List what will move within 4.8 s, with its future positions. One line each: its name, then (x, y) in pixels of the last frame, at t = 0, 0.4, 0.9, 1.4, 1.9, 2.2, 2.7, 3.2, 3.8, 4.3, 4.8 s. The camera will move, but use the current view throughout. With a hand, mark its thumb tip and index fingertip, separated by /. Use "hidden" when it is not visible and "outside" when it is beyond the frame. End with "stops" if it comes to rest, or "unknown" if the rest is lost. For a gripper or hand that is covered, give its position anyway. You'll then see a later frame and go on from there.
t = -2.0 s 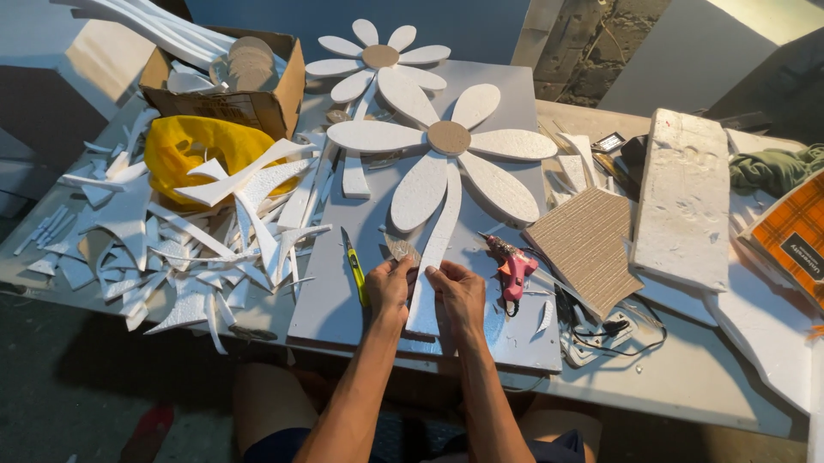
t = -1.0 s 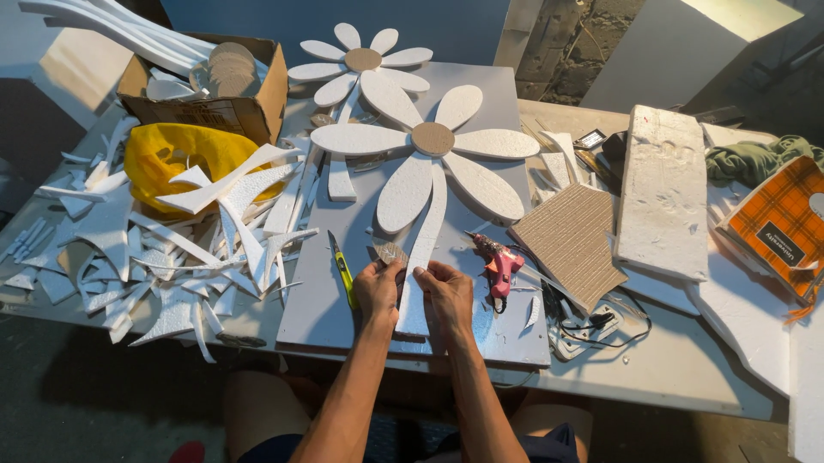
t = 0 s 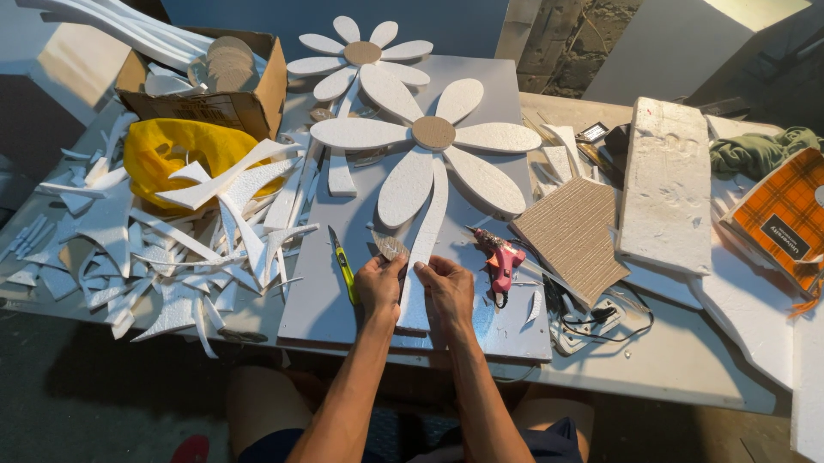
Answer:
large white foam flower with stem: (430, 163) (430, 163) (430, 162) (430, 162) (430, 161) (431, 161) (429, 153) (428, 128) (348, 47) (395, 63) (432, 96)
brown leaf cutout with white veins: hidden hidden hidden hidden hidden hidden hidden hidden (400, 151) (428, 214) (500, 244)
left hand: (404, 253)/(396, 256) (398, 249)/(395, 254) (401, 252)/(394, 256) (405, 252)/(395, 254) (406, 252)/(395, 253) (408, 252)/(392, 251) (411, 252)/(401, 261) (410, 267)/(402, 259) (345, 241)/(343, 234) (386, 247)/(377, 238) (407, 279)/(398, 265)
right hand: (414, 264)/(424, 259) (414, 264)/(426, 259) (414, 263)/(426, 258) (411, 263)/(426, 259) (413, 262)/(425, 258) (413, 262)/(425, 258) (417, 247)/(428, 243) (444, 235)/(436, 240) (376, 171)/(367, 138) (428, 234)/(443, 229) (493, 246)/(488, 240)

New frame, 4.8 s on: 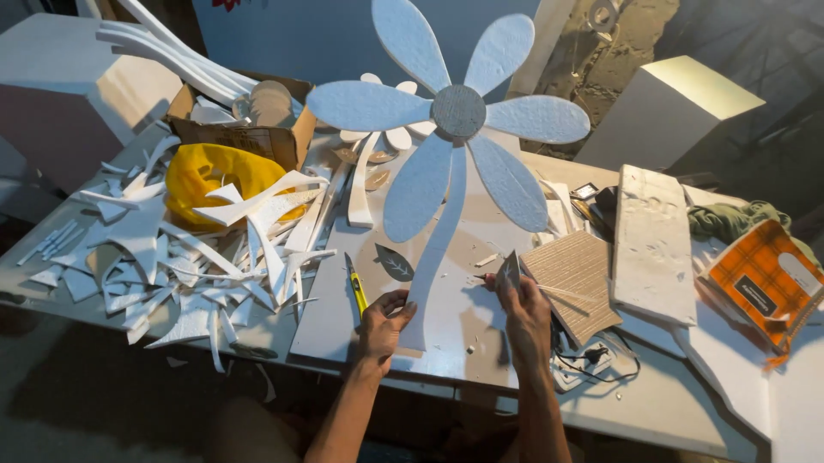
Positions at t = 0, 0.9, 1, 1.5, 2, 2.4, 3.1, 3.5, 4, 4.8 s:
large white foam flower with stem: (452, 145) (456, 132) (455, 131) (434, 123) (371, 71) (393, 76) (443, 86) (443, 87) (460, 102) (484, 104)
brown leaf cutout with white veins: (509, 273) (497, 244) (497, 243) (458, 248) (397, 271) stops
brown leaf cutout with white veins: hidden hidden hidden hidden (441, 187) (440, 190) (480, 205) (475, 205) (482, 206) (500, 204)
left hand: (417, 304)/(408, 292) (426, 303)/(417, 292) (425, 303)/(417, 291) (411, 299)/(402, 287) (356, 287)/(350, 274) (374, 270)/(373, 259) (420, 277)/(410, 266) (417, 280)/(407, 268) (424, 288)/(414, 274) (443, 285)/(436, 272)
right hand: (501, 276)/(495, 272) (503, 243)/(489, 227) (502, 242)/(492, 226) (454, 261)/(463, 244) (450, 190)/(454, 197) (440, 207)/(437, 196) (466, 215)/(470, 205) (460, 216)/(463, 205) (472, 220)/(475, 212) (490, 218)/(493, 209)

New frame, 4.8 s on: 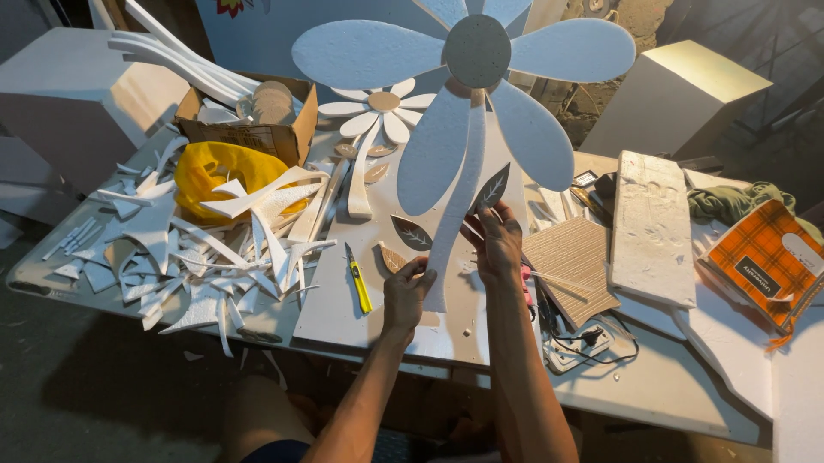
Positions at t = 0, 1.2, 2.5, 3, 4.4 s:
large white foam flower with stem: (471, 94) (467, 99) (456, 113) (443, 153) (432, 145)
brown leaf cutout with white veins: (491, 190) (484, 198) (478, 193) (473, 212) (468, 215)
right hand: (480, 204)/(484, 196) (473, 208)/(478, 200) (468, 204)/(471, 201) (463, 220)/(466, 221) (455, 216)/(461, 220)

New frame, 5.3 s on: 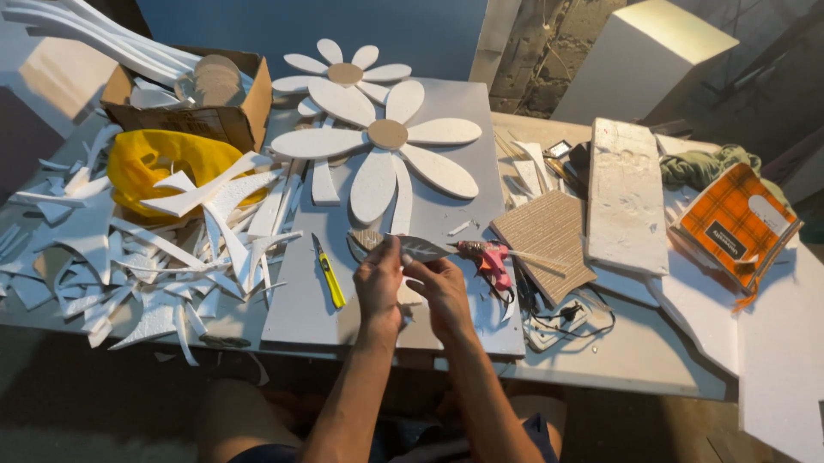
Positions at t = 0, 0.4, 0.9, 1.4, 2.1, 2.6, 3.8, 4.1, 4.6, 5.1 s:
yellow utility knife: (328, 271) (328, 271) (349, 237) (413, 245) (387, 237) (385, 237) (440, 239) (448, 261) (435, 258) (435, 258)
brown leaf cutout with white veins: (420, 248) (316, 246) (316, 244) (364, 230) (362, 226) (361, 229) (374, 190) (395, 228) (469, 234) (460, 214)
left hand: (394, 234)/(403, 240) (309, 228)/(315, 225) (315, 226)/(326, 227) (374, 225)/(377, 233) (370, 221)/(369, 223) (368, 224)/(368, 224) (379, 182)/(378, 183) (385, 217)/(381, 213) (411, 272)/(380, 271) (405, 265)/(391, 269)
right hand: (400, 260)/(404, 250) (349, 278)/(351, 269) (363, 245)/(371, 241) (420, 268)/(415, 256) (388, 265)/(389, 244) (386, 259)/(385, 245) (438, 263)/(439, 257) (452, 278)/(459, 263) (457, 238)/(460, 231) (451, 215)/(449, 215)

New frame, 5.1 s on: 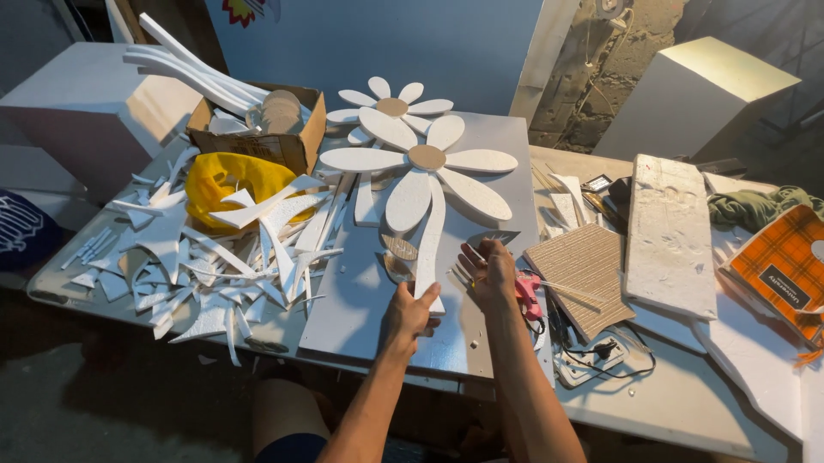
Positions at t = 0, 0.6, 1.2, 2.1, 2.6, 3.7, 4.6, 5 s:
large white foam flower with stem: (425, 180) (440, 123) (470, 112) (441, 109) (444, 113) (449, 113) stops
brown leaf cutout with white veins: (493, 240) (476, 218) (494, 200) (479, 202) (480, 205) stops
right hand: (484, 241)/(483, 241) (471, 220)/(468, 220) (482, 206)/(481, 203) (460, 212)/(464, 206) stops

